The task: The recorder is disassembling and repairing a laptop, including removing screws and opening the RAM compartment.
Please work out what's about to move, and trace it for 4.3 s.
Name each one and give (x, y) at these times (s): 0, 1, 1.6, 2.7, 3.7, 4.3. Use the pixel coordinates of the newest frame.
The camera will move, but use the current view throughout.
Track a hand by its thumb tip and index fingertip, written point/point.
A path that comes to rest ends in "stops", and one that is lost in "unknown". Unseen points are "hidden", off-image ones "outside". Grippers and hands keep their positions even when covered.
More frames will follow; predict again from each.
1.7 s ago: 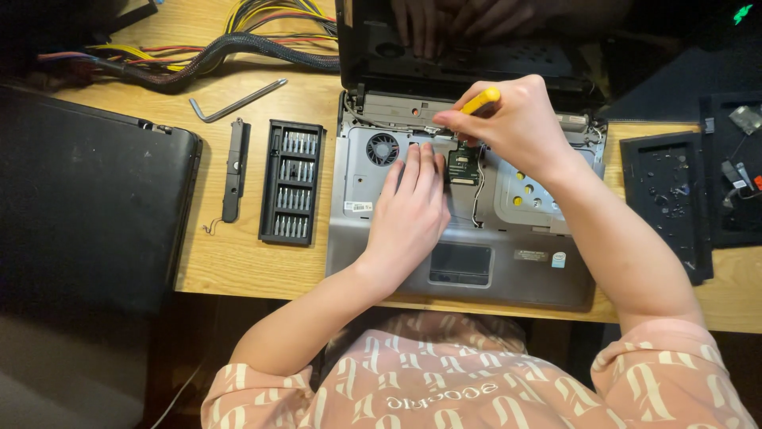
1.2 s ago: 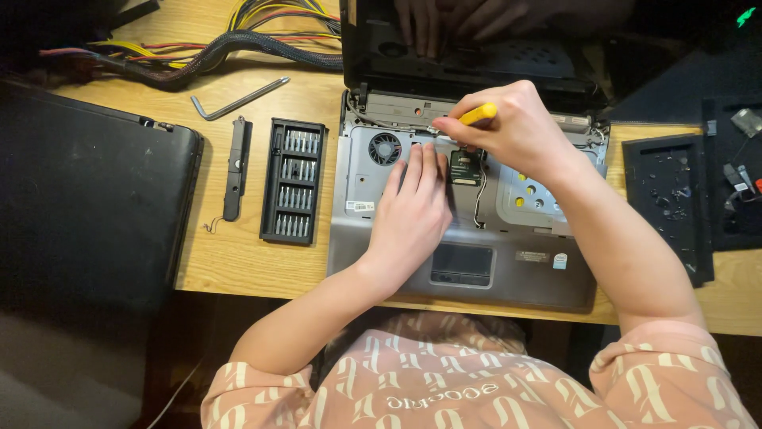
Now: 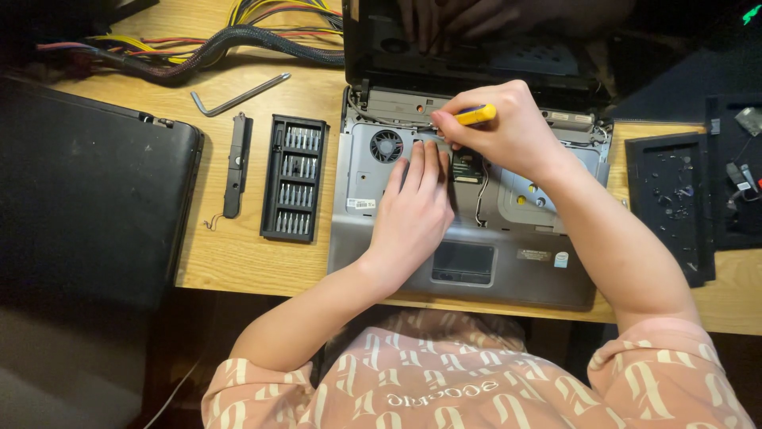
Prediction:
yellow-handled screwdriver: (469, 117) (492, 128) (460, 171) (459, 171) (458, 168) (458, 182)
grey display cable with connector: (382, 122) (382, 122) (422, 123) (284, 64) (234, 16) (308, 78)
left hand: (443, 198)/(438, 149) (442, 192)/(439, 151) (417, 136)/(419, 121) (317, 81)/(319, 65) (299, 78)/(293, 76) (309, 80)/(308, 78)
right hand: (437, 119)/(437, 117) (460, 128)/(466, 123) (458, 198)/(451, 175) (458, 197)/(450, 169) (462, 196)/(447, 177) (457, 188)/(448, 179)

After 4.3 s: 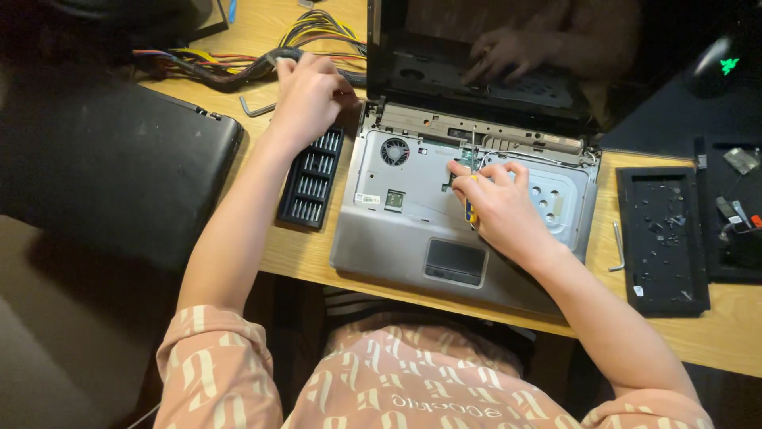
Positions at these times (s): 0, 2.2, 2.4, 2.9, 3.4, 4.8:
silver and black laptop: (468, 185) (473, 178) (479, 169) (507, 180) (485, 197) (479, 201)
yellow-handled screwdriver: (472, 197) (603, 190) stops
grey display cable with connector: (348, 98) (317, 113) stops
left hand: (348, 100)/(348, 98) outside outside outside/(372, 29) (327, 190)/(337, 191) (477, 296)/(498, 254)
right hand: (469, 203)/(461, 192) outside outside/(758, 5) outside (663, 270)/(646, 265) (590, 260)/(613, 235)

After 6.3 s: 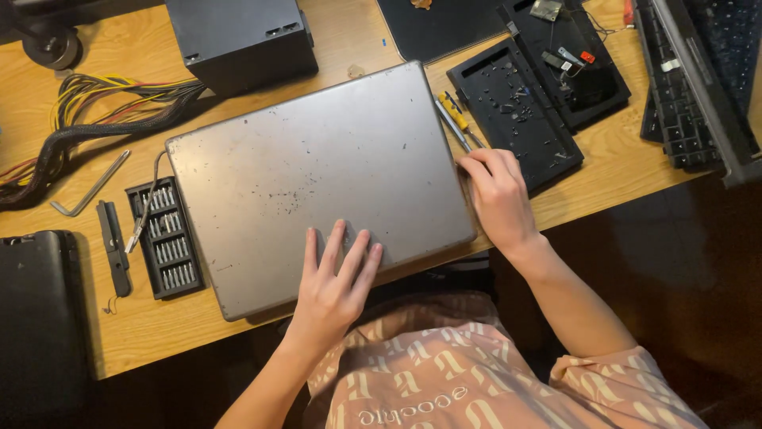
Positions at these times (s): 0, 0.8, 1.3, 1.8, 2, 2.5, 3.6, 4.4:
silver precision screwdriver: (455, 129) (389, 231) (131, 292) (145, 265) (145, 253) (143, 239) (135, 260) (135, 260)
left hand: (362, 277)/(374, 244) (364, 251)/(348, 222) (133, 309)/(120, 307) (141, 277)/(130, 274) (144, 264)/(130, 261) (153, 254)/(135, 248) (372, 289)/(350, 249) (401, 253)/(398, 211)
right hand: (470, 174)/(463, 158) (420, 218)/(426, 207) (395, 205)/(386, 165) (375, 209)/(356, 175) (372, 206)/(357, 180) (368, 208)/(354, 190) (453, 198)/(466, 185) (478, 206)/(464, 177)

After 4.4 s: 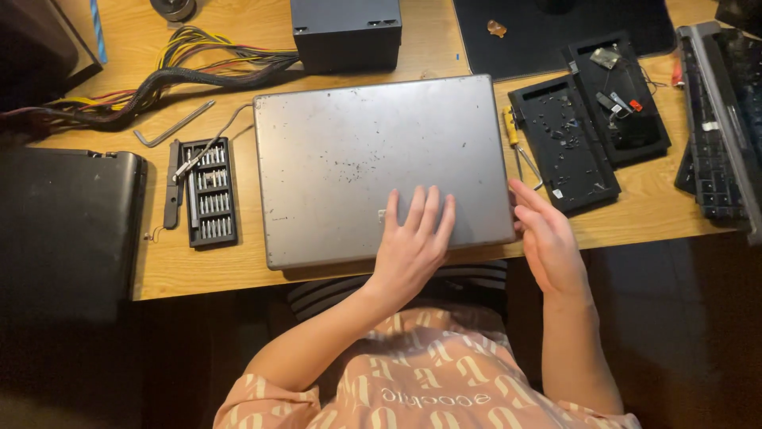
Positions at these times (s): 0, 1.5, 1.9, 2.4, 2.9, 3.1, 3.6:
silver and black laptop: (383, 170) (267, 81) (274, 117) (370, 176) (373, 190) (373, 184) (364, 184)
left hand: (438, 239)/(447, 196) (212, 133)/(101, 82) (216, 263)/(153, 234) (256, 262)/(252, 247) (279, 272)/(284, 267) (279, 271)/(288, 278) (276, 274)/(291, 306)
right hand: (521, 209)/(509, 182) (368, 178)/(324, 186) (471, 181)/(475, 150) (478, 133)/(468, 130) (460, 132)/(465, 122) (454, 123)/(478, 104) (449, 130)/(479, 104)

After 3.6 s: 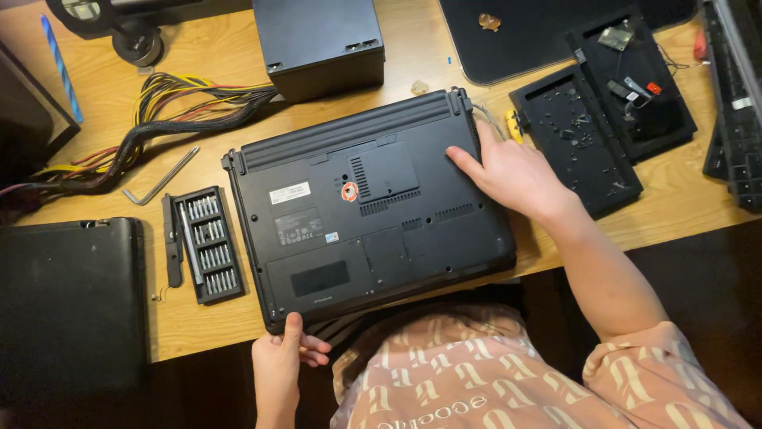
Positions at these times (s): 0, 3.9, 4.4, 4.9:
right hand: (453, 151)/(481, 114) outside outside outside

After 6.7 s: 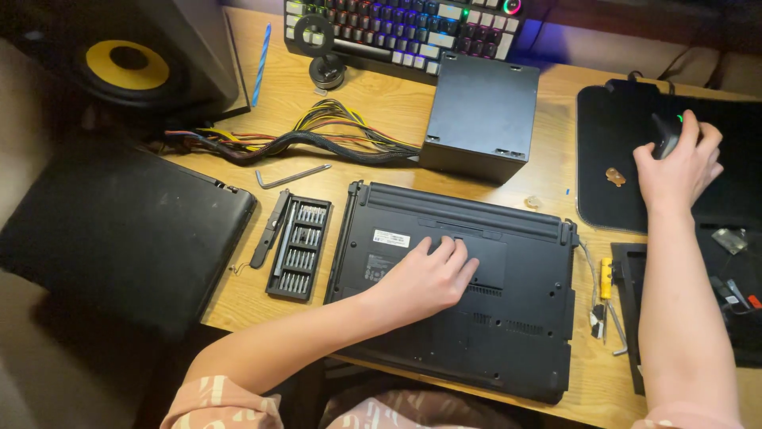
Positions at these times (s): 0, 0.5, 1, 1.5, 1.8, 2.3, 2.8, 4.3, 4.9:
left hand: (451, 279)/(466, 253) (460, 281)/(481, 251) (472, 284)/(495, 261) (479, 286)/(491, 261) (491, 306)/(490, 265) (455, 286)/(468, 263) (480, 290)/(483, 267) (507, 292)/(520, 249) (497, 294)/(522, 278)
right hand: (652, 158)/(686, 125) (652, 155)/(693, 123) (654, 155)/(694, 120) (654, 155)/(697, 120) (653, 154)/(697, 120) (651, 155)/(692, 122) (649, 154)/(688, 120) (648, 154)/(687, 124) (657, 154)/(701, 122)

